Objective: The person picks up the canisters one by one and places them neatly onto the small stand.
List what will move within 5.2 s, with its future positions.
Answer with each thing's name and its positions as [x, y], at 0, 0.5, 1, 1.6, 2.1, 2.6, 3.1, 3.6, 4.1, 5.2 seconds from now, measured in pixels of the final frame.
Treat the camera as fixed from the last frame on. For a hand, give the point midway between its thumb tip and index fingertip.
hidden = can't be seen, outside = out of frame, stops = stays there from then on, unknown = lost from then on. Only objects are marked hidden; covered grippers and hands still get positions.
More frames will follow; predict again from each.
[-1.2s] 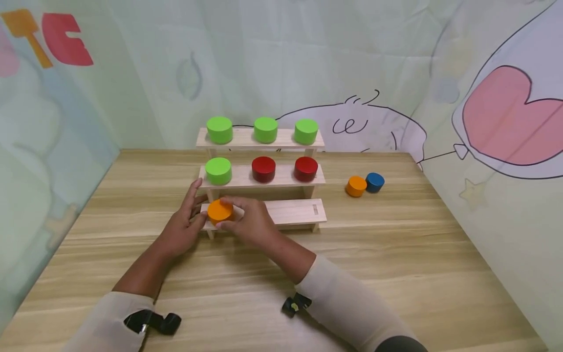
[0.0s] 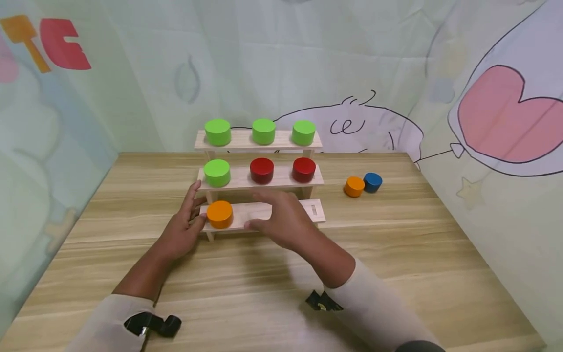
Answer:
orange round canister: [354, 186] [354, 186] [354, 186] [354, 186] [354, 186] [353, 186] [353, 186] [353, 186] [351, 186] [351, 164]
right hand: [239, 208] [267, 197] [301, 191] [327, 186] [340, 175] [337, 178] [337, 184] [338, 185] [337, 183] [340, 161]

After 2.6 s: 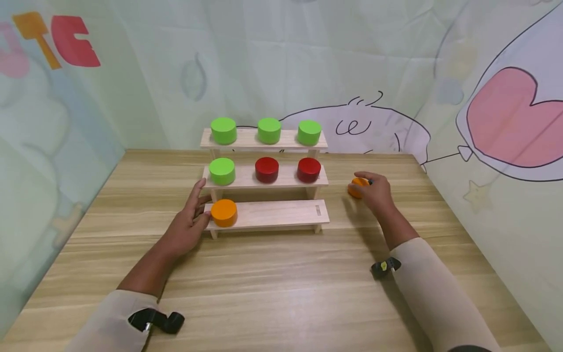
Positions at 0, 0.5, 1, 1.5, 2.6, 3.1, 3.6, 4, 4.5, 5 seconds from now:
orange round canister: [358, 187] [358, 188] [358, 188] [356, 188] [356, 165] [347, 162] [319, 169] [296, 177] [277, 191] [269, 203]
right hand: [342, 179] [342, 185] [342, 186] [342, 184] [345, 162] [336, 159] [313, 165] [289, 175] [266, 190] [256, 203]

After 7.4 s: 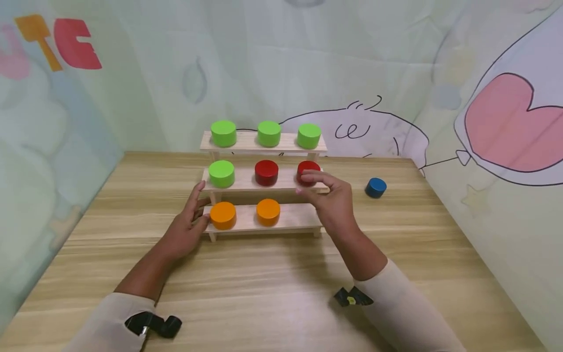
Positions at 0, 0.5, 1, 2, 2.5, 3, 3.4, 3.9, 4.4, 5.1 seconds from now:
blue round canister: [376, 188] [376, 188] [376, 188] [375, 188] [375, 188] [375, 186] [378, 175] [373, 166] [359, 163] [329, 183]
right hand: [289, 182] [323, 162] [356, 161] [365, 180] [363, 186] [363, 185] [367, 173] [363, 164] [351, 159] [323, 180]

